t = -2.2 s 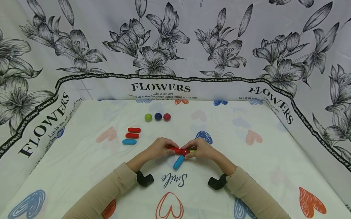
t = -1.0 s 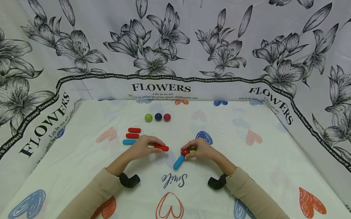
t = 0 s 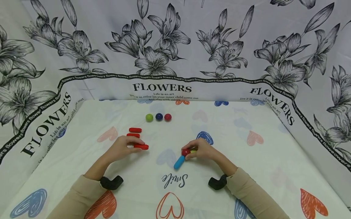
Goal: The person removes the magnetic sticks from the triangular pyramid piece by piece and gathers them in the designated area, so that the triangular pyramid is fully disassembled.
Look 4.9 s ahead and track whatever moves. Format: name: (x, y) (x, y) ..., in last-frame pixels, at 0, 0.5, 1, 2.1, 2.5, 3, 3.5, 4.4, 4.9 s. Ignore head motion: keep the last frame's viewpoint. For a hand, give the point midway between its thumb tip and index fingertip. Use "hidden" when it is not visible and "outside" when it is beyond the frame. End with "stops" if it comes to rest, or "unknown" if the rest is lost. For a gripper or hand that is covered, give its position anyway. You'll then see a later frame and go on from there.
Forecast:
red magnetic stick: (141, 147) (132, 148) (128, 148) stops
left hand: (139, 149) (130, 150) (124, 150) (124, 149) (125, 147) (130, 146) (143, 153) (164, 160) (170, 161)

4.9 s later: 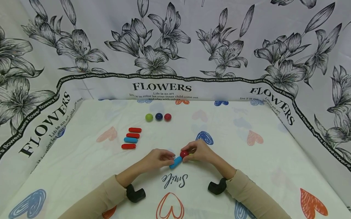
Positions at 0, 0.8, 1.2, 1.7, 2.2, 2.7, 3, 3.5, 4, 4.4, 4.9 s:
blue magnetic stick: (176, 162) (176, 162) (176, 162) (175, 162) (169, 157) (163, 155) (157, 153) (148, 152) (140, 153) (133, 152) (130, 153)
left hand: (170, 161) (174, 163) (174, 163) (172, 163) (166, 158) (160, 157) (155, 155) (145, 154) (136, 155) (130, 154) (126, 155)

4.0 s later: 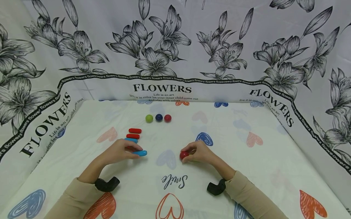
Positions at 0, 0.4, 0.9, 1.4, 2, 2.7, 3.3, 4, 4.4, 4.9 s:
blue magnetic stick: (140, 153) (133, 153) (130, 153) (127, 154) stops
yellow-green magnetic stick: hidden hidden hidden hidden hidden (194, 162) (192, 163) (188, 164) (184, 165) (181, 165)
left hand: (136, 155) (130, 154) (126, 155) (124, 156) (123, 157) (132, 154) (154, 165) (174, 171) (179, 166) (178, 165)

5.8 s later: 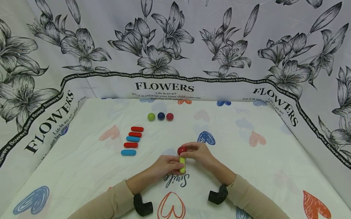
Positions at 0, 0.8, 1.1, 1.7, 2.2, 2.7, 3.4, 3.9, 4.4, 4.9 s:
red magnetic ball: (182, 151) (187, 141) (185, 134) (185, 123) (183, 118) (183, 117) stops
right hand: (177, 151) (181, 140) (181, 133) (180, 122) (179, 116) (178, 115) (176, 116) (176, 116) (180, 115) (181, 118)

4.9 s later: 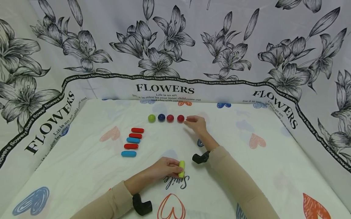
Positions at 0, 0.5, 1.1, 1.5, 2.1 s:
yellow-green magnetic stick: (182, 169) (174, 164) (164, 158) (156, 158) (143, 157)
left hand: (180, 168) (173, 163) (161, 159) (154, 158) (141, 159)
right hand: (182, 120) (184, 125) (184, 131) (184, 135) (185, 141)

